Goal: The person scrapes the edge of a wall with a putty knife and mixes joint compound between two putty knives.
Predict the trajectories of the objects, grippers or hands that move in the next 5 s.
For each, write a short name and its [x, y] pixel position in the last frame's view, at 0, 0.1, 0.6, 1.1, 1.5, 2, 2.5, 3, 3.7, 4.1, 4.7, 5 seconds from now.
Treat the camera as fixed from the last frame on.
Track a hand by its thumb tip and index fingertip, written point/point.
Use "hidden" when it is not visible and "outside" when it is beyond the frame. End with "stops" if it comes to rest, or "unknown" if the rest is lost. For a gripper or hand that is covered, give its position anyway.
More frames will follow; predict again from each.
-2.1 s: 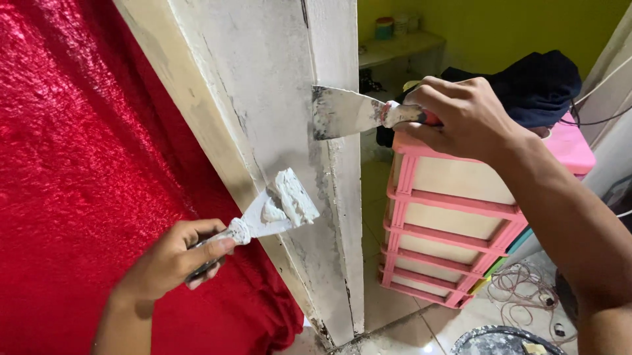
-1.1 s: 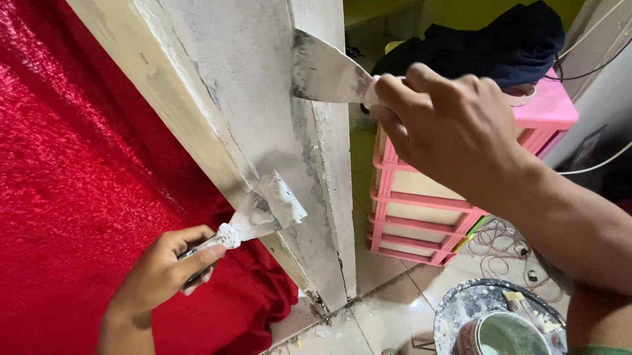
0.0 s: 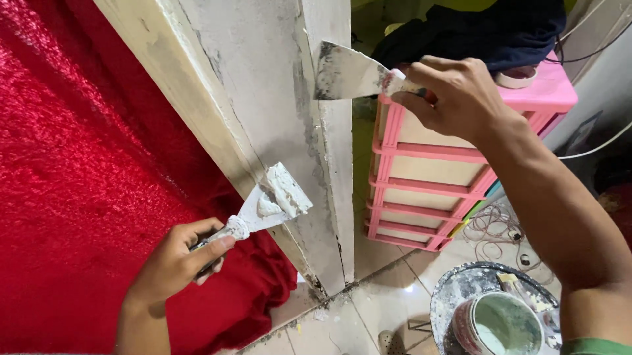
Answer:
putty knife with red and black handle: [378, 80] [390, 83] [367, 87] [400, 88] [368, 73] [403, 91] [367, 64] [357, 56] [359, 78] [376, 71] [369, 83] [384, 76]
putty knife loaded with joint compound: [248, 219] [246, 221] [254, 215] [245, 218] [255, 213] [250, 217] [248, 224] [256, 220] [245, 215] [232, 228] [255, 222] [240, 230]
left hand: [231, 237]/[231, 251] [229, 240]/[228, 253] [239, 233]/[238, 247] [228, 237]/[227, 253] [236, 234]/[238, 244] [234, 235]/[234, 248] [232, 242]/[234, 254] [239, 239]/[238, 253] [229, 236]/[229, 248] [215, 250]/[217, 263] [238, 242]/[239, 253] [225, 251]/[225, 263]
right hand: [394, 99]/[409, 84] [407, 98]/[425, 85] [381, 108]/[396, 96] [419, 102]/[436, 101] [391, 102]/[393, 84] [423, 112]/[443, 102] [390, 83]/[414, 65] [387, 75]/[412, 54] [374, 99]/[402, 85] [389, 95]/[416, 84] [386, 110]/[416, 98] [398, 100]/[431, 89]

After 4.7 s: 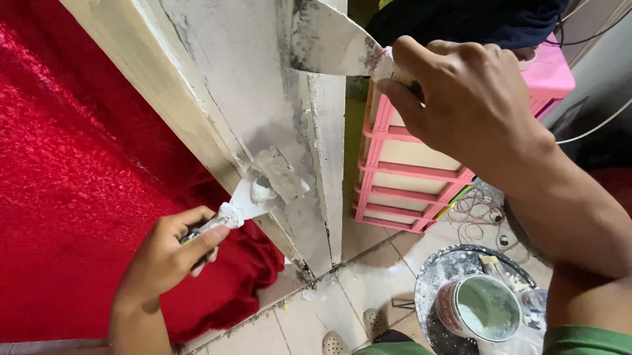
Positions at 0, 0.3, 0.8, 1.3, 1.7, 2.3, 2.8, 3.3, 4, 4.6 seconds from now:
putty knife with red and black handle: [367, 57] [384, 49] [367, 103] [355, 92] [366, 93] [373, 84] [357, 91] [390, 97] [387, 80] [375, 90]
putty knife loaded with joint compound: [241, 207] [224, 216] [241, 204] [238, 205] [235, 212] [242, 214] [240, 220] [242, 213] [240, 211] [243, 216]
left hand: [222, 229]/[224, 240] [208, 238]/[209, 250] [222, 224]/[224, 235] [222, 225]/[222, 237] [217, 233]/[219, 242] [224, 234]/[226, 243] [224, 239]/[224, 249] [225, 233]/[226, 244] [223, 231]/[224, 243] [226, 236]/[228, 246]
right hand: [385, 89]/[418, 75] [399, 77]/[437, 65] [377, 134]/[400, 125] [364, 124]/[380, 109] [383, 120]/[399, 103] [390, 104]/[411, 86] [375, 118]/[406, 105] [410, 120]/[433, 104] [405, 103]/[424, 86] [391, 112]/[415, 102]

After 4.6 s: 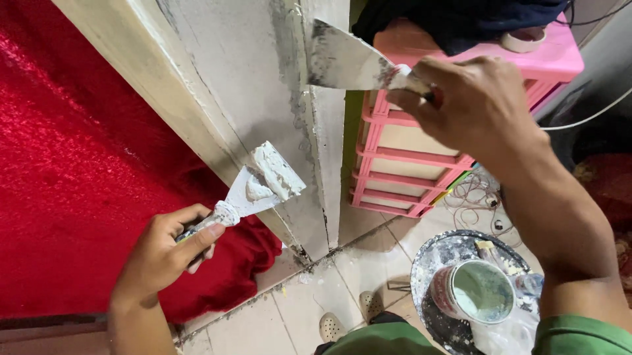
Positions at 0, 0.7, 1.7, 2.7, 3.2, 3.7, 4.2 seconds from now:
putty knife with red and black handle: [378, 71] [383, 62] [403, 57] [372, 43] [412, 33] [383, 18] outside
putty knife loaded with joint compound: [237, 205] [238, 201] [246, 205] [249, 211] [238, 196] [232, 194] [234, 199]
left hand: [220, 226]/[222, 236] [220, 222]/[222, 232] [230, 224]/[232, 234] [232, 232]/[233, 242] [219, 217]/[221, 228] [214, 214]/[217, 224] [215, 221]/[219, 229]
right hand: [395, 96]/[420, 86] [399, 81]/[426, 71] [414, 86]/[444, 70] [396, 69]/[416, 47] [427, 58]/[458, 42] [401, 44]/[434, 30] [382, 12]/outside

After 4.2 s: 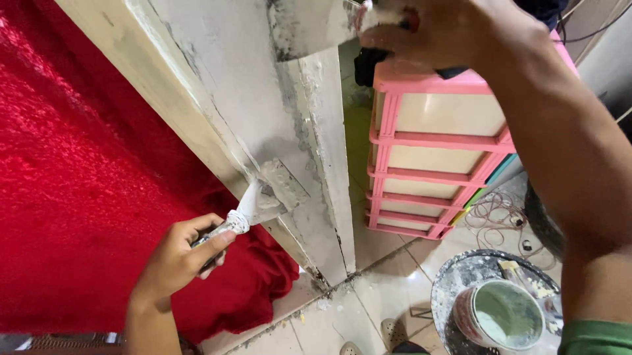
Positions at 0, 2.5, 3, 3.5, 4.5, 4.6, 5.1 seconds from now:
putty knife with red and black handle: [344, 20] outside [332, 3] [326, 11] [366, 55] [374, 38] [366, 44]
putty knife loaded with joint compound: [247, 214] [256, 201] [241, 201] [252, 208] stops
left hand: [229, 234]/[233, 242] [240, 218]/[240, 231] [224, 223]/[228, 232] [233, 228]/[232, 241] [238, 227]/[240, 237] stops
right hand: [368, 44]/[381, 20] outside unknown

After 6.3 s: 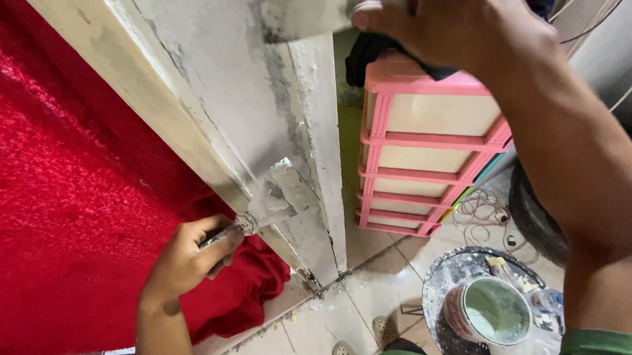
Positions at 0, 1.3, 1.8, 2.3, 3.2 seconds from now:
putty knife with red and black handle: [336, 14] hidden [383, 16] [363, 35] [335, 61]

